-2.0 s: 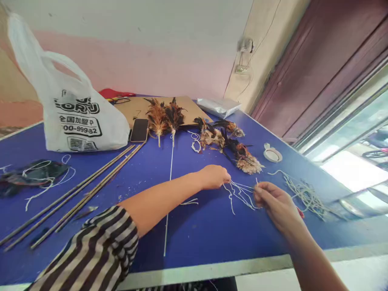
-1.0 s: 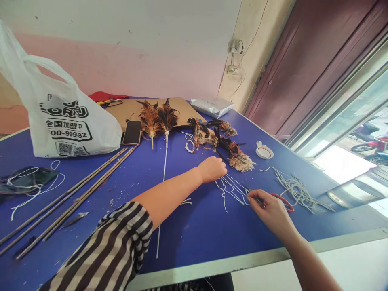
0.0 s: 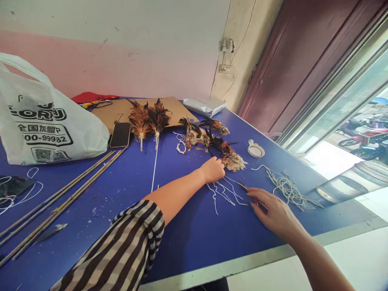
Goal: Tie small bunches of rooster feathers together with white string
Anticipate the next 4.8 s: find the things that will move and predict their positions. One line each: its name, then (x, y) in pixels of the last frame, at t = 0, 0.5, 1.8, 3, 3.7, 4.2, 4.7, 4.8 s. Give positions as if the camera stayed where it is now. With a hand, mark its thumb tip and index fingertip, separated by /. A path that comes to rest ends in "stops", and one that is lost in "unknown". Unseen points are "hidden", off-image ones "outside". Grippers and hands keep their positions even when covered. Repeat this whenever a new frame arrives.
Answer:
white string length: (170, 206) (170, 206) (165, 190) (160, 176) stops
short white string piece: (168, 210) (168, 210) (165, 190) (161, 223) stops
left hand: (222, 172)/(219, 174) (202, 163)/(206, 161) (164, 195)/(167, 197) (167, 181)/(168, 184) stops
right hand: (254, 203)/(247, 197) (248, 192)/(242, 188) (172, 187)/(173, 187) (172, 176)/(173, 175) (172, 177)/(170, 179) stops

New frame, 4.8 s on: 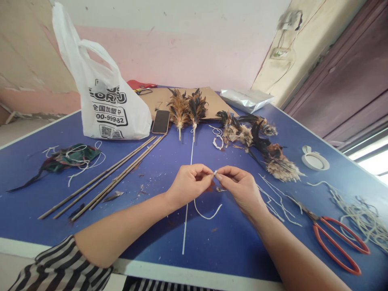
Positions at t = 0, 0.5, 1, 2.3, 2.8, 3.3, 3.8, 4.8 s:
left hand: (214, 176)/(214, 178) (215, 173)/(213, 175) (214, 173)/(214, 176) (204, 162)/(204, 164) (215, 174)/(213, 175) (214, 173)/(214, 182) (217, 178)/(211, 182) (213, 174)/(211, 177)
right hand: (218, 175)/(217, 175) (218, 174)/(216, 176) (219, 174)/(217, 177) (224, 171)/(225, 175) (217, 173)/(218, 179) (221, 170)/(222, 174) (226, 167)/(221, 171) (249, 164)/(229, 161)

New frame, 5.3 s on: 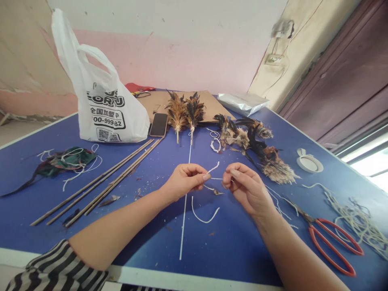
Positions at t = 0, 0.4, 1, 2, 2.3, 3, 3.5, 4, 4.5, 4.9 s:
white string length: (213, 176) (212, 175) (215, 177) (213, 179) (213, 180) (213, 176) (214, 178) (211, 177) (211, 178) (202, 182)
left hand: (210, 176)/(208, 179) (208, 173)/(207, 176) (213, 184)/(210, 185) (215, 183)/(213, 187) (216, 186)/(214, 189) (213, 179)/(213, 183) (216, 183)/(215, 188) (212, 175)/(212, 180) (211, 177)/(208, 180) (205, 169)/(203, 173)
right hand: (232, 171)/(230, 172) (233, 169)/(229, 168) (225, 172)/(222, 173) (217, 178)/(214, 179) (218, 176)/(216, 178) (218, 176)/(216, 177) (219, 174)/(216, 178) (216, 176)/(213, 179) (213, 178)/(212, 181) (212, 178)/(210, 183)

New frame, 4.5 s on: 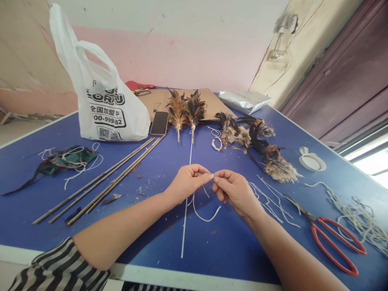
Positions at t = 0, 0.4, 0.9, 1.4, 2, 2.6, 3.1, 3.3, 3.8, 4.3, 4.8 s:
white string length: (212, 177) (204, 181) (203, 179) (209, 177) (209, 178) (209, 178) (204, 175) (202, 176) (200, 171) (201, 163) (232, 182)
left hand: (212, 175)/(210, 178) (207, 167)/(205, 172) (206, 166)/(203, 169) (211, 171)/(209, 174) (209, 170)/(208, 174) (209, 169)/(208, 176) (198, 161)/(203, 168) (197, 161)/(202, 169) (191, 154)/(194, 161) (174, 144)/(176, 150) (175, 139)/(173, 146)
right hand: (214, 177)/(214, 180) (213, 177)/(212, 182) (210, 185)/(208, 184) (214, 177)/(214, 179) (214, 176)/(214, 178) (215, 177)/(214, 179) (216, 177)/(217, 181) (218, 179)/(220, 183) (218, 175)/(220, 178) (231, 167)/(233, 169) (241, 162)/(244, 165)

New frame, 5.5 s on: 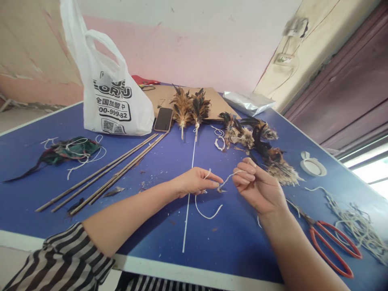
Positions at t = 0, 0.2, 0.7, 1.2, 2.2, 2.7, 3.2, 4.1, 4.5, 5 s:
white string length: (225, 181) (226, 182) (226, 184) (228, 184) (226, 177) (225, 182) (238, 198) (227, 198) (225, 195) (223, 190)
left hand: (221, 186)/(223, 183) (223, 191)/(224, 191) (224, 193)/(223, 197) (224, 193)/(223, 197) (225, 188)/(224, 191) (218, 183)/(215, 188) (226, 199)/(227, 193) (222, 192)/(224, 166) (227, 193)/(226, 170) (226, 179)/(223, 185)
right hand: (249, 162)/(256, 167) (247, 161)/(254, 167) (248, 161)/(253, 163) (253, 159)/(257, 161) (250, 161)/(254, 162) (238, 187)/(235, 190) (257, 202)/(254, 206) (222, 183)/(219, 179) (224, 178)/(222, 178) (227, 177)/(221, 176)

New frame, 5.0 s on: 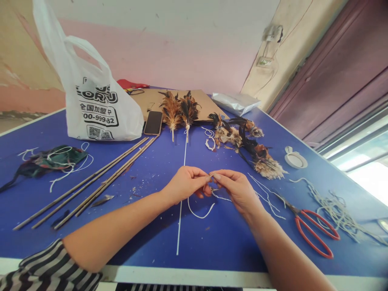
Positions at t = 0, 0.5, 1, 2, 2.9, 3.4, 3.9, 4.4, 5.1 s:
white string length: (213, 188) (213, 188) (211, 182) (210, 179) stops
left hand: (215, 178)/(213, 184) (214, 179)/(214, 184) (211, 179)/(213, 183) (210, 177)/(212, 181) (210, 177)/(212, 181) (209, 172)/(213, 181) (212, 178)/(212, 181) (210, 174)/(211, 180) (208, 173)/(210, 178)

